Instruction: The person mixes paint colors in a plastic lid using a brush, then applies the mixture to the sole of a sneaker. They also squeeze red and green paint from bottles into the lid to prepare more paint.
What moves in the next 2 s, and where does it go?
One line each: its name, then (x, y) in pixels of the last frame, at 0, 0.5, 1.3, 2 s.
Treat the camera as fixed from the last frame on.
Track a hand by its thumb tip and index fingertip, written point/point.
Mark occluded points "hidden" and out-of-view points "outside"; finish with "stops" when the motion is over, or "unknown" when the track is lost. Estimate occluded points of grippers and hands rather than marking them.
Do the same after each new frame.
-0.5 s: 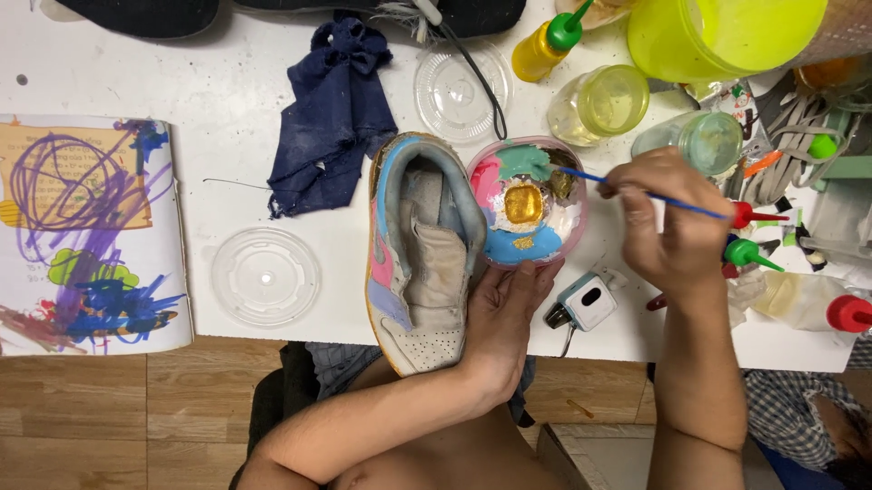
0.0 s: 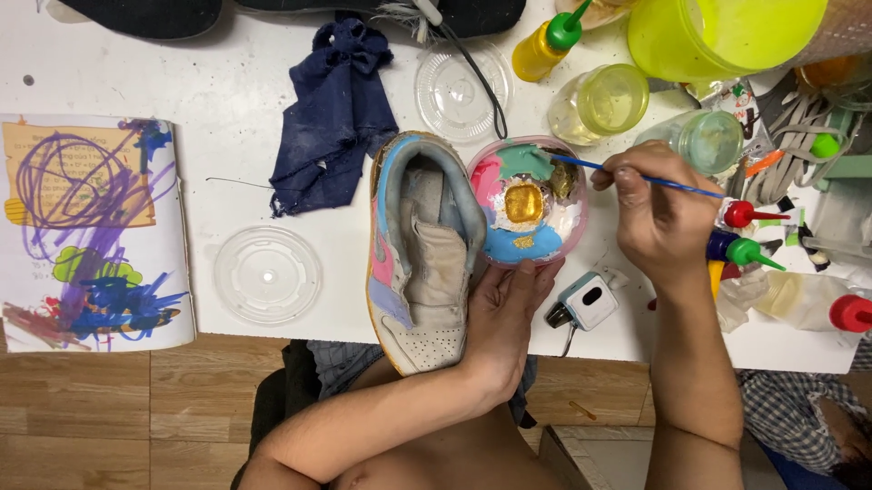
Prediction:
blue paintbrush: (635, 176) (636, 149) (639, 207) (662, 182)
left hand: (526, 263)/(532, 239) (525, 265)/(531, 237) (540, 274)/(538, 250) outside/(495, 477)
right hand: (623, 171)/(614, 170) (644, 132)/(631, 146) (637, 205)/(623, 195) (712, 189)/(688, 183)

